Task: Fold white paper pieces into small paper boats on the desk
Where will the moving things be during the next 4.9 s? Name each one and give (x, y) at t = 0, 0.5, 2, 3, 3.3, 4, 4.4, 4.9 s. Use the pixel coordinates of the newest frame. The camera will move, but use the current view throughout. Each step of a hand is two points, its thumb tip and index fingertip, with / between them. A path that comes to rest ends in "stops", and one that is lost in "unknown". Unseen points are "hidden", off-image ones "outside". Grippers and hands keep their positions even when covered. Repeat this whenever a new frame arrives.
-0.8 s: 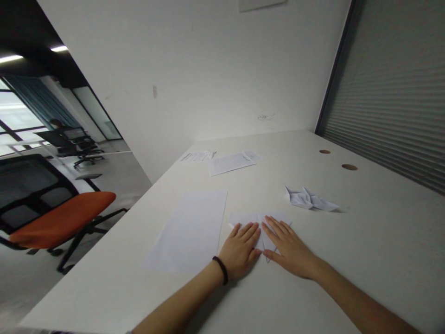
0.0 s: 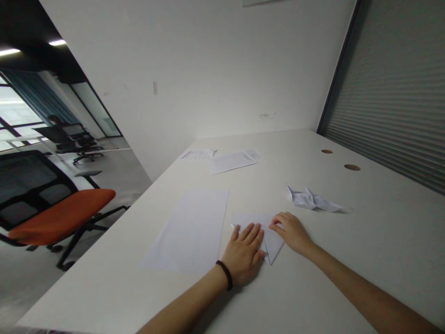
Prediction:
left hand: (266, 253)/(266, 232) (267, 254)/(265, 233) (280, 298)/(279, 247) (279, 295)/(277, 244) (276, 291)/(274, 243) (268, 322)/(276, 260) (268, 317)/(277, 262) (271, 298)/(277, 261)
right hand: (270, 224)/(272, 227) (270, 224)/(272, 226) (269, 224)/(260, 216) (264, 229)/(262, 218) (262, 227)/(268, 225) (263, 224)/(267, 225) (264, 221)/(263, 217) (267, 213)/(266, 204)

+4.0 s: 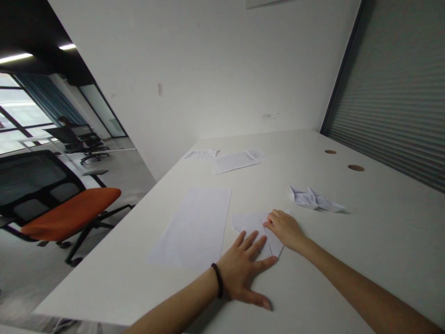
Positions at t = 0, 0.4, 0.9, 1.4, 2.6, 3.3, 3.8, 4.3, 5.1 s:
left hand: (270, 317)/(278, 258) (270, 312)/(279, 260) (272, 294)/(279, 259) (278, 291)/(278, 248) (257, 269)/(262, 234) (245, 245)/(253, 241) (235, 233)/(231, 240) (234, 231)/(230, 229) (258, 237)/(265, 231)
right hand: (265, 223)/(269, 224) (266, 220)/(265, 216) (269, 213)/(268, 203) (272, 214)/(267, 210) (282, 257)/(274, 232) (290, 243)/(280, 239) (288, 229)/(291, 238) (285, 227)/(286, 226) (282, 229)/(268, 223)

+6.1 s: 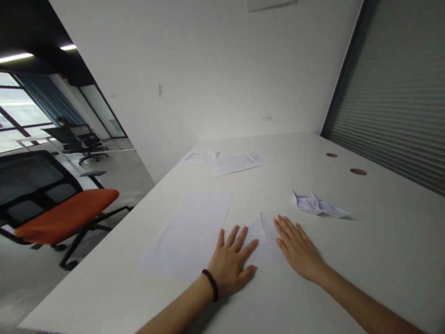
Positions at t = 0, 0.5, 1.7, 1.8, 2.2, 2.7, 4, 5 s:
folded white paper sheet: (265, 238) (265, 240) (268, 233) (266, 232) (264, 237) (264, 228) stops
left hand: (257, 270)/(259, 241) (250, 269)/(243, 239) (255, 228)/(252, 217) (256, 232)/(253, 221) (253, 267)/(259, 246) (241, 233)/(241, 237) (242, 225)/(245, 224) (263, 270)/(250, 232)
right hand: (277, 239)/(273, 221) (294, 240)/(288, 224) (249, 258)/(245, 259) (246, 259)/(242, 258) (288, 259)/(275, 234) (291, 239)/(288, 240) (293, 234)/(287, 234) (281, 258)/(281, 228)

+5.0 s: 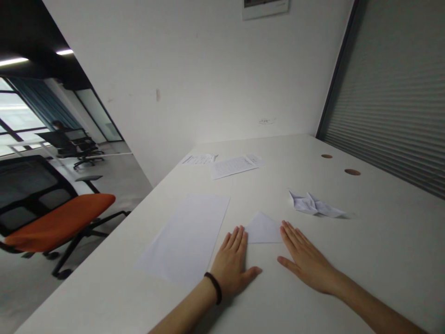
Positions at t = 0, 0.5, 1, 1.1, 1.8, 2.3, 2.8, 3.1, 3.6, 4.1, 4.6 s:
folded white paper sheet: (263, 230) (259, 228) (257, 213) (257, 218) (264, 235) (265, 238) (268, 230) (267, 230) (266, 241) (268, 250) (274, 253)
left hand: (261, 271)/(248, 234) (249, 233)/(245, 226) (262, 227)/(244, 207) (270, 231)/(252, 208) (259, 237)/(256, 206) (247, 240)/(249, 210) (252, 237)/(256, 214) (250, 240)/(259, 215) (246, 243)/(262, 225) (246, 250)/(262, 230) (266, 260)/(270, 236)
right hand: (279, 259)/(279, 230) (268, 240)/(260, 227) (270, 223)/(263, 217) (266, 231)/(259, 222) (268, 226)/(264, 226) (275, 230)/(271, 227) (261, 246)/(252, 245) (258, 248)/(251, 238) (257, 256)/(251, 240) (282, 271)/(266, 233) (284, 251)/(266, 235)

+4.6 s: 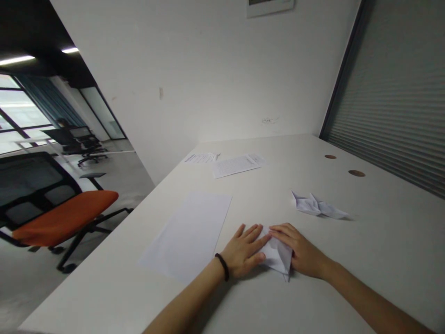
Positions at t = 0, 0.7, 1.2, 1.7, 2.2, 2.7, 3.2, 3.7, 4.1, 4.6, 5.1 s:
folded white paper sheet: (275, 252) (273, 253) (271, 253) (270, 241) (264, 224) (269, 240) (267, 239) (265, 230) stops
left hand: (267, 260)/(272, 236) (283, 273)/(271, 239) (261, 243)/(268, 233) (277, 273)/(271, 250) (257, 243)/(248, 212) (258, 257)/(266, 234) (270, 266)/(274, 252) (274, 260)/(272, 244) (274, 275)/(273, 249) (269, 261)/(270, 235) (273, 268)/(265, 237)
right hand: (286, 251)/(267, 234) (283, 260)/(285, 258) (271, 257)/(265, 240) (281, 234)/(280, 222) (269, 269)/(262, 235) (275, 266)/(262, 241) (280, 249)/(275, 250) (275, 242)/(269, 227) (273, 245)/(269, 234) (274, 253)/(265, 243) (275, 268)/(262, 248)

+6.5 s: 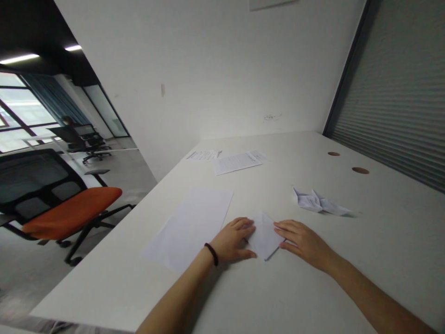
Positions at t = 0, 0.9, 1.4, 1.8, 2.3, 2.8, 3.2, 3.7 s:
left hand: (258, 258)/(258, 228) (251, 237)/(251, 240) (251, 229)/(248, 233) (255, 238)/(250, 236) (252, 228)/(249, 232) (255, 231)/(248, 233) (254, 228)/(247, 233) (252, 235)/(247, 235)
right hand: (280, 245)/(271, 232) (282, 233)/(280, 237) (282, 229)/(285, 237) (283, 229)/(286, 237) (281, 227)/(286, 236) (282, 227)/(288, 236) (282, 228)/(285, 234) (282, 227)/(285, 232)

